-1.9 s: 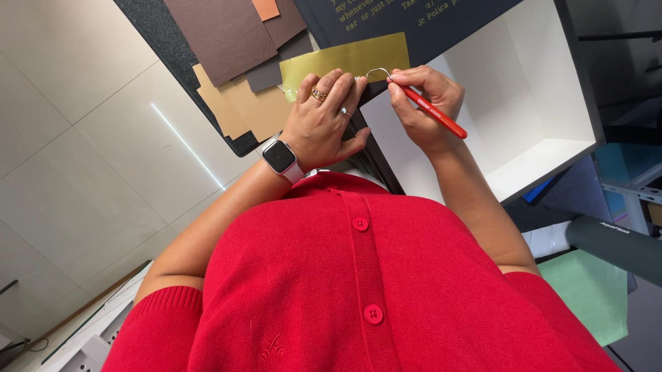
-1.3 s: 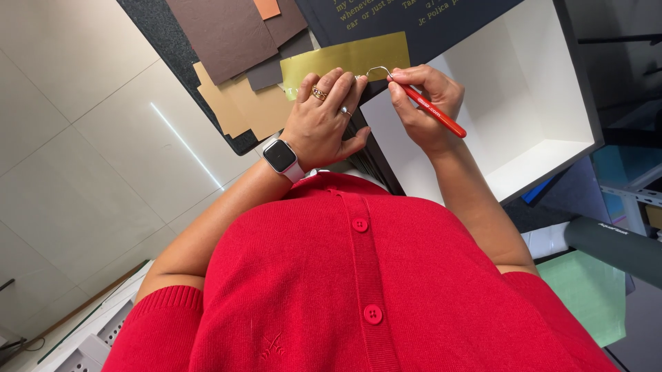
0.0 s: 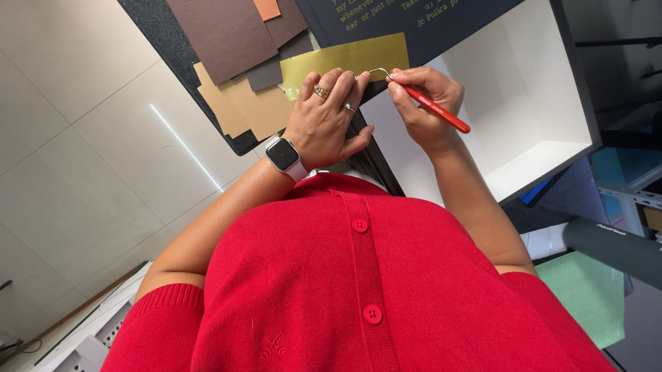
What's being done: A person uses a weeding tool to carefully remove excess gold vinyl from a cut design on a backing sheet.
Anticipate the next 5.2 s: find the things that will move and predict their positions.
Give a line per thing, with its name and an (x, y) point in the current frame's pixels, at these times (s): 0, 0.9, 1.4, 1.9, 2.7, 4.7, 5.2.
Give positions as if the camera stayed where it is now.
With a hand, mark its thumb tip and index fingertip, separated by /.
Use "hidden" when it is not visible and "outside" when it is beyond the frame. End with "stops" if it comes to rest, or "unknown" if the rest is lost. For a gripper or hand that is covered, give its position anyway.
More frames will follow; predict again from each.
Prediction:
red-handled weeding hook tool: (428, 103) outside outside outside outside hidden hidden
left hand: (373, 129)/(366, 72) (407, 108)/(403, 51) (432, 85)/(423, 18) (434, 83)/(421, 18) (451, 64)/(433, 1) (431, 59)/outside (432, 66)/(430, 7)
right hand: (393, 83)/(393, 81) outside outside stops

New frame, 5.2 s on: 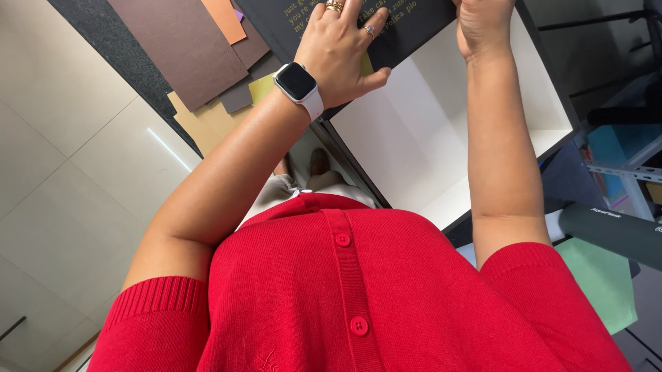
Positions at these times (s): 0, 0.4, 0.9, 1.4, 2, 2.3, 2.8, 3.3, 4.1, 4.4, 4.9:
red-handled weeding hook tool: hidden hidden (425, 97) (391, 115) (401, 111) (392, 113) (391, 114) (391, 113) (393, 109) stops
left hand: (392, 69)/(382, 12) (368, 67)/(353, 5) (313, 136)/(315, 113) (329, 142)/(327, 95) (328, 141)/(330, 95) (331, 142)/(336, 92) stops

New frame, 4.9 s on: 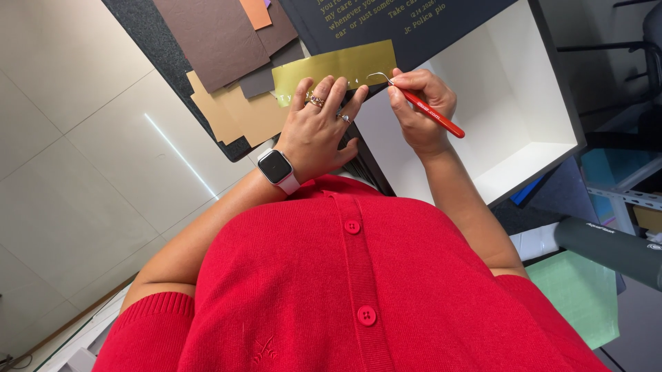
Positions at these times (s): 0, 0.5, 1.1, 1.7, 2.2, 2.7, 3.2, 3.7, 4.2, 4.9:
red-handled weeding hook tool: (423, 106) (422, 107) (421, 107) (424, 106) (428, 100) (500, 44) (517, 2) (510, 9) stops
left hand: (355, 136)/(364, 88) (356, 136)/(364, 88) (360, 140)/(364, 83) (368, 139)/(365, 80) (370, 139)/(370, 78) (377, 135)/(369, 78) (433, 110)/(445, 52) (434, 101)/(443, 54) (438, 101)/(443, 48) (449, 97)/(444, 43)
right hand: (392, 86)/(393, 86) (391, 87)/(393, 87) (390, 87)/(391, 87) (391, 87)/(393, 88) (397, 82)/(399, 81) (458, 31)/(466, 29) outside (464, 5)/(476, 1) stops

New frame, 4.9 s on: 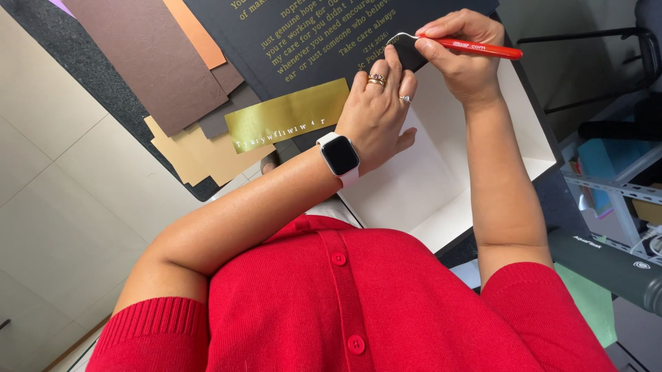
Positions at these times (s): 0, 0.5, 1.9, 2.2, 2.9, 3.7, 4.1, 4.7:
red-handled weeding hook tool: (463, 46) (463, 46) (469, 33) (476, 33) (386, 144) (391, 147) (384, 146) (371, 154)
left hand: (413, 129)/(401, 78) (417, 125)/(401, 69) (413, 134)/(415, 58) (388, 164)/(374, 168) (326, 180)/(310, 134) (339, 183)/(324, 128) (334, 186)/(317, 134) (334, 189)/(310, 133)
right hand: (418, 39)/(427, 36) (417, 39)/(427, 36) (427, 19)/(434, 18) (440, 10)/(441, 14) (352, 117)/(347, 117) (349, 123)/(356, 132) (344, 121)/(349, 127) (331, 131)/(336, 137)

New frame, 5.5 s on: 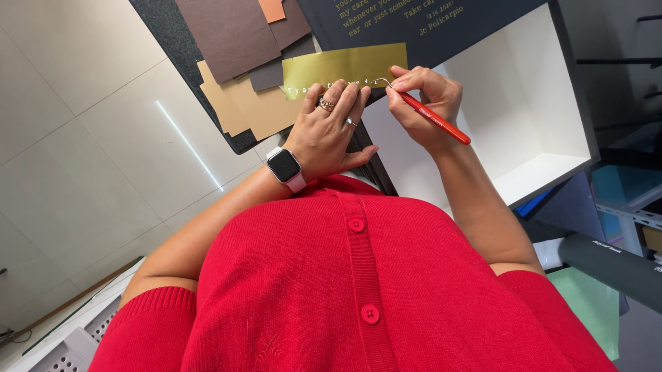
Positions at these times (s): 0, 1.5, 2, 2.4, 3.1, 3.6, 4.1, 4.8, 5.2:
red-handled weeding hook tool: (426, 112) (457, 87) (456, 78) (446, 105) (400, 146) (423, 98) (411, 74) (443, 81) (470, 75)
left hand: (380, 148)/(366, 88) (368, 139)/(358, 88) (342, 110)/(334, 119) (351, 130)/(315, 137) (343, 142)/(314, 155) (327, 106)/(353, 88) (323, 104)/(350, 79) (317, 98)/(346, 78) (331, 97)/(353, 81)
right hand: (388, 87)/(395, 93) (416, 60)/(422, 61) (415, 51)/(425, 47) (395, 90)/(392, 95) (351, 150)/(357, 144) (404, 81)/(405, 80) (398, 79)/(404, 69) (414, 61)/(432, 59) (443, 47)/(432, 43)

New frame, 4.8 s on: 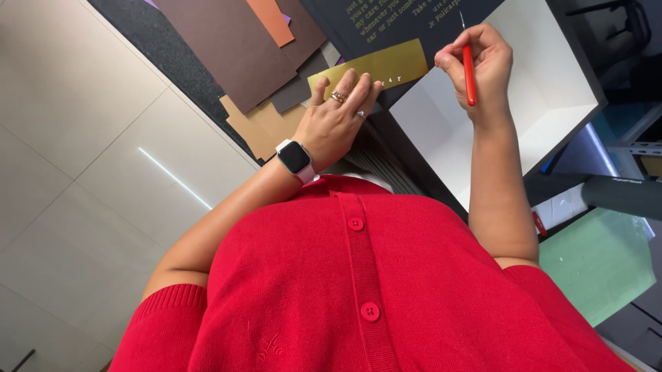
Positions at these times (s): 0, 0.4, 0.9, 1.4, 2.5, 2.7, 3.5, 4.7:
red-handled weeding hook tool: (468, 65) (493, 54) (501, 72) (472, 87) stops
left hand: (351, 106)/(377, 82) (366, 102)/(384, 83) (383, 108)/(401, 94) (380, 107)/(401, 86) (384, 105)/(402, 82) (382, 111)/(405, 80) (384, 121)/(406, 71) (386, 126)/(408, 76)
right hand: (435, 53)/(453, 47) (465, 35)/(449, 33) (463, 56)/(470, 57) (436, 72)/(445, 75) (432, 78)/(441, 80) stops

